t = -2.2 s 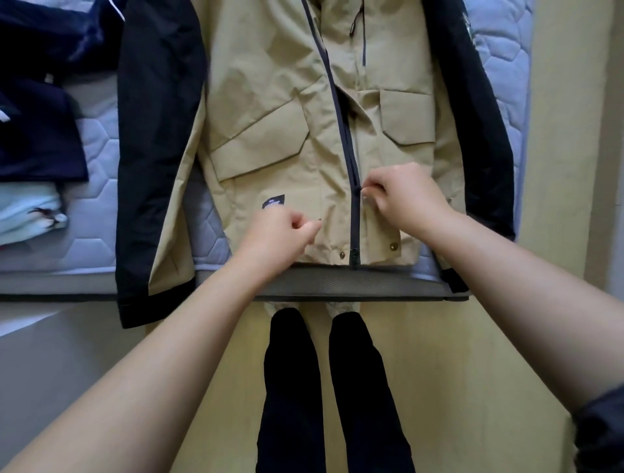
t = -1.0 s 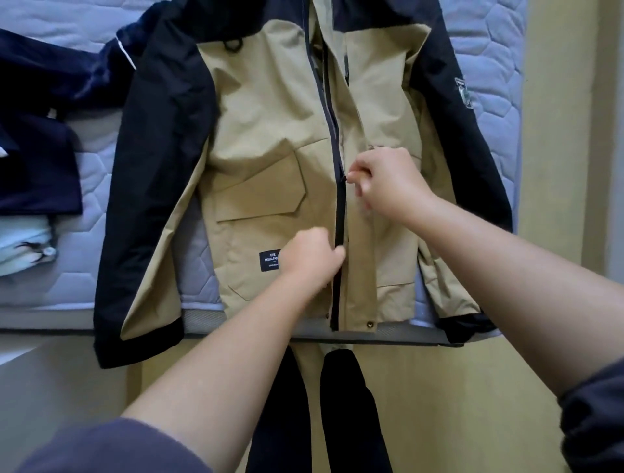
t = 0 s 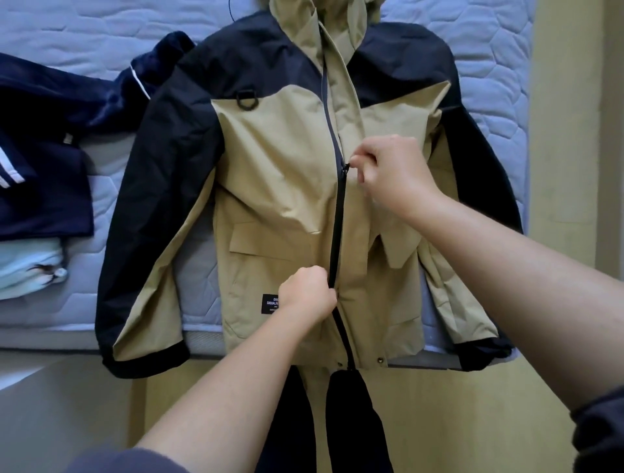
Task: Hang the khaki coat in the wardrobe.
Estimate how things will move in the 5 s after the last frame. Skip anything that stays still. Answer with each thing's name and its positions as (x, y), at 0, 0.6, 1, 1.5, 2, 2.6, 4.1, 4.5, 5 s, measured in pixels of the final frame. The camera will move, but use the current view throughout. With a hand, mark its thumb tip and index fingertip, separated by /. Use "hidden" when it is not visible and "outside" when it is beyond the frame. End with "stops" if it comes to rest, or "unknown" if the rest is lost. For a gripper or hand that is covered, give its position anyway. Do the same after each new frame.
khaki and black coat: (317, 180) (318, 169) (318, 204) (321, 219) (330, 209) (339, 179) (352, 225) hidden hidden
left hand: (327, 285)/(323, 289) (343, 210)/(332, 218) (353, 301)/(335, 305) (350, 302)/(334, 309) (362, 272)/(344, 282) (365, 211)/(347, 222) (343, 7)/outside unknown
right hand: (354, 151)/(349, 161) (348, 176)/(354, 160) (374, 258)/(372, 234) (349, 263)/(346, 265) (372, 245)/(369, 249) (381, 165)/(371, 173) (420, 148)/(436, 138) unknown

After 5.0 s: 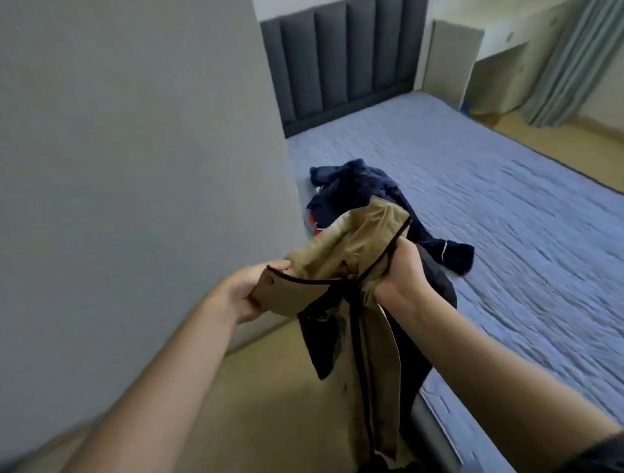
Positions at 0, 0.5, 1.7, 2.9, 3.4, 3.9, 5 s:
khaki and black coat: (366, 322) outside hidden hidden hidden hidden hidden
left hand: (289, 267)/(301, 269) outside unknown
right hand: (381, 228)/(353, 223) (27, 407)/outside unknown

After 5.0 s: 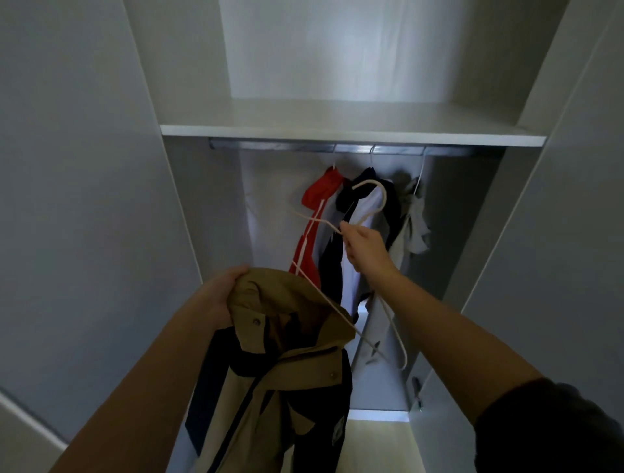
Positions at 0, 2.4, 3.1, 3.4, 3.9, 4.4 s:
khaki and black coat: (278, 375) (223, 387) (229, 380) (228, 377) (274, 365) (320, 360)
pale pink wire hanger: (351, 273) (277, 328) (267, 307) (264, 299) (276, 239) (319, 229)
left hand: (253, 267)/(261, 281) (163, 236)/(173, 269) (170, 241)/(185, 251) (161, 240)/(177, 247) (200, 317)/(207, 316) (322, 357)/(326, 362)
right hand: (343, 225)/(353, 242) (288, 347)/(277, 352) (282, 317)/(263, 322) (268, 321)/(266, 334) (289, 254)/(286, 261) (330, 241)/(329, 252)

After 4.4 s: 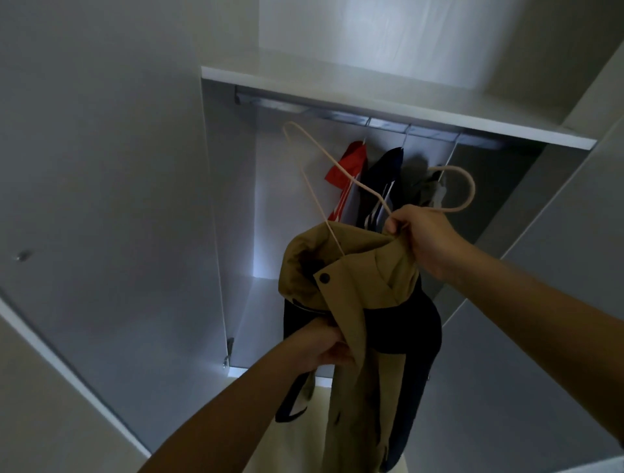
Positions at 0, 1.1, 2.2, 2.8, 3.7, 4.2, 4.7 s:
khaki and black coat: (363, 336) (348, 322) (336, 332) (348, 359) (336, 347) (344, 325) (345, 288)
pale pink wire hanger: (366, 205) (381, 190) (377, 282) (364, 294) (358, 275) (360, 261) (334, 217)
left hand: (356, 333)/(361, 338) (315, 325)/(315, 326) (264, 197)/(268, 204) (311, 211)/(308, 222) (325, 276)/(318, 279) (340, 222)/(335, 231) (307, 240)/(303, 218)
right hand: (388, 218)/(392, 230) (419, 204)/(435, 218) (417, 292)/(441, 305) (368, 291)/(370, 309) (362, 260)/(378, 278) (363, 248)/(377, 265) (330, 209)/(339, 230)

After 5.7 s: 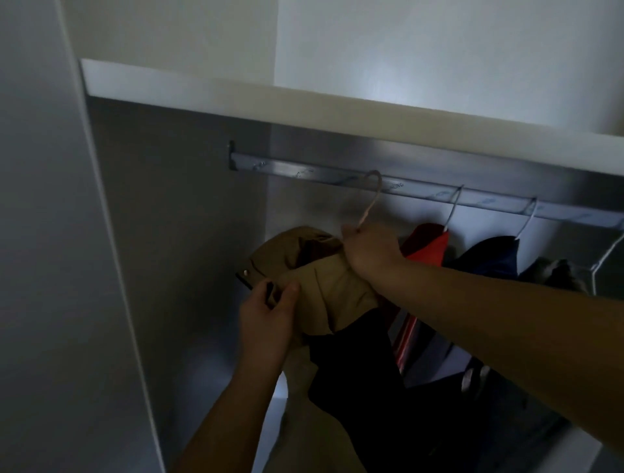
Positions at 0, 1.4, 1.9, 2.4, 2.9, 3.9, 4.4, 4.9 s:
khaki and black coat: (327, 356) (354, 331) (367, 362) (359, 372) (359, 360) (345, 366) (344, 360) (349, 351)
left hand: (295, 282)/(295, 291) (422, 351)/(382, 308) (335, 337)/(324, 324) (345, 348)/(346, 326) (328, 338)/(333, 340) (308, 366)/(312, 369) (323, 332)/(309, 321) (310, 351)/(318, 362)
right hand: (350, 223)/(349, 236) (405, 313)/(402, 326) (428, 318)/(417, 278) (349, 326)/(359, 294) (387, 293)/(379, 292) (349, 342)/(347, 344) (356, 346)/(349, 336) (341, 337)/(336, 330)

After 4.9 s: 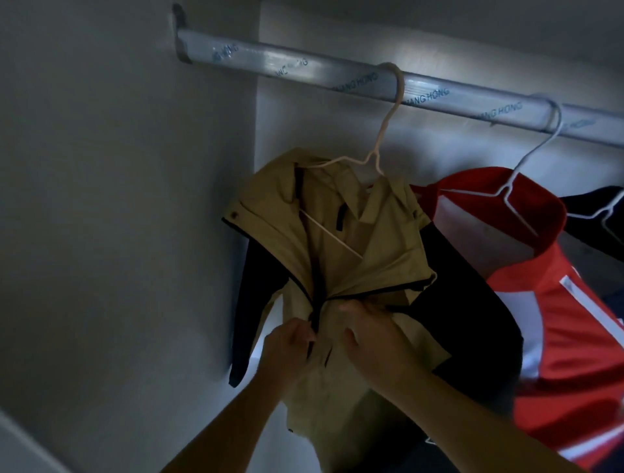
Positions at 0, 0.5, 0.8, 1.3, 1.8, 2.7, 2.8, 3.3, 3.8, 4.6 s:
khaki and black coat: (351, 336) (333, 340) (346, 343) (340, 348) (334, 342) (341, 315) (341, 302) (335, 297) (358, 311) (355, 301)
left hand: (301, 331)/(309, 347) (272, 359)/(263, 385) (284, 360)/(280, 367) (295, 342)/(305, 350) (297, 337)/(300, 342) (298, 161)/(272, 128) (295, 168)/(276, 125) (307, 166)/(306, 173) (340, 221)/(340, 233) (373, 184)/(370, 207)
right hand: (342, 319)/(335, 307) (270, 331)/(275, 337) (290, 324)/(289, 342) (308, 286)/(298, 303) (313, 182)/(294, 200) (359, 212)/(359, 209) (363, 169)/(359, 192) (365, 200)/(364, 196) (372, 194)/(366, 177) (410, 153)/(392, 147)

